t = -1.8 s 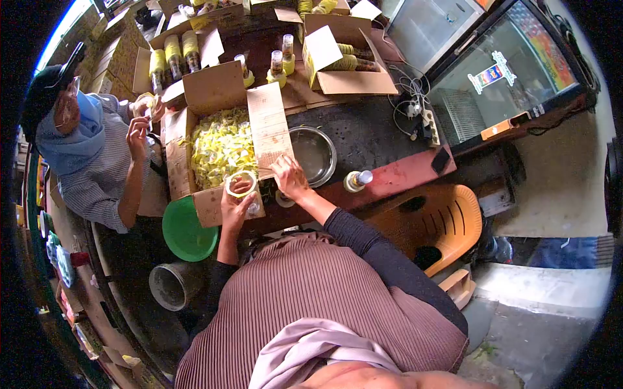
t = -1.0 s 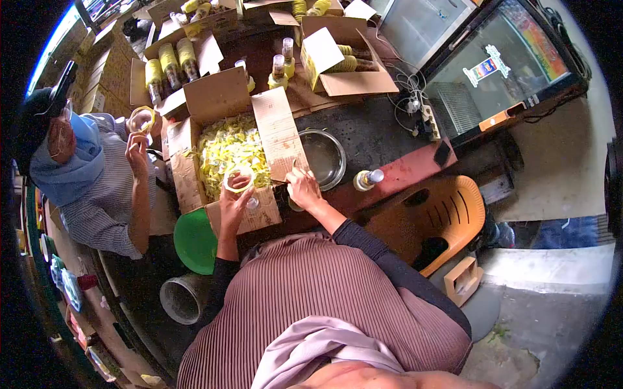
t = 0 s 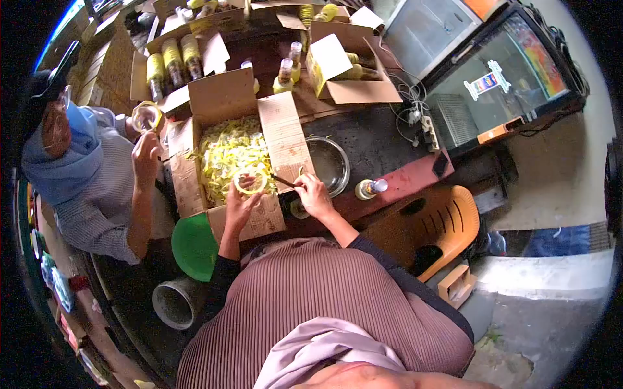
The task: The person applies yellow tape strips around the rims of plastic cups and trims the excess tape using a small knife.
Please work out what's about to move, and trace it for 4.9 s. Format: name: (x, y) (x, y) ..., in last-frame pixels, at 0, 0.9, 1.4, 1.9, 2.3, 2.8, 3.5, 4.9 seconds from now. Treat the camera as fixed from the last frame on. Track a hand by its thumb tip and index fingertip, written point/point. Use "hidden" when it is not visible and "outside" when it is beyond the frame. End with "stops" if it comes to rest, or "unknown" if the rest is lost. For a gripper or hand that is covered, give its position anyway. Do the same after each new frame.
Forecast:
clear plastic cup with yellow rim: (251, 183) (261, 182) (256, 185) (256, 182) (244, 180) (234, 186) (230, 189) (243, 187)
small knife: (285, 182) (285, 181) (294, 177) (294, 173) (271, 175) (260, 184) (258, 187) (255, 187)
left hand: (261, 192)/(247, 176) (266, 193)/(254, 173) (261, 192)/(251, 179) (262, 188)/(250, 173) (256, 184)/(245, 163) (241, 179)/(243, 163) (240, 181)/(239, 168) (251, 194)/(239, 173)
right hand: (297, 186)/(298, 183) (294, 190)/(296, 182) (298, 189)/(304, 181) (304, 175)/(307, 175) (280, 178)/(278, 179) (266, 186)/(269, 184) (263, 191)/(268, 189) (262, 191)/(265, 189)

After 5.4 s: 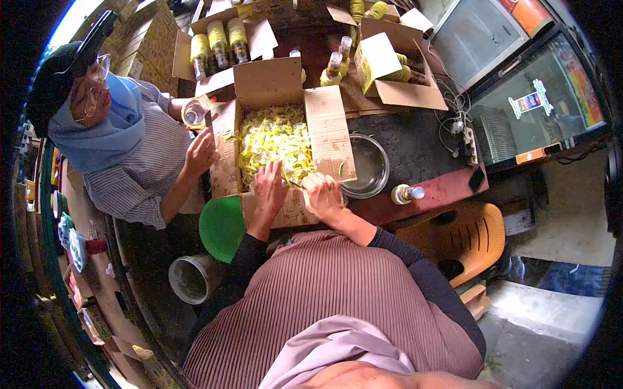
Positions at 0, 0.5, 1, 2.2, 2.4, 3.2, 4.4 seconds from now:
small knife: (296, 185) (298, 184) (300, 184) (307, 183) (310, 179) (315, 175) (327, 165)
left hand: (284, 182)/(280, 162) (286, 184)/(280, 162) (289, 188)/(279, 167) (286, 177)/(280, 160) (284, 178)/(280, 162) (289, 177)/(283, 160) (293, 190)/(282, 163)
right hand: (305, 187)/(307, 183) (305, 192)/(308, 190) (312, 188)/(314, 186) (321, 189)/(325, 189) (321, 188)/(325, 187) (328, 184)/(331, 183) (336, 176)/(340, 174)

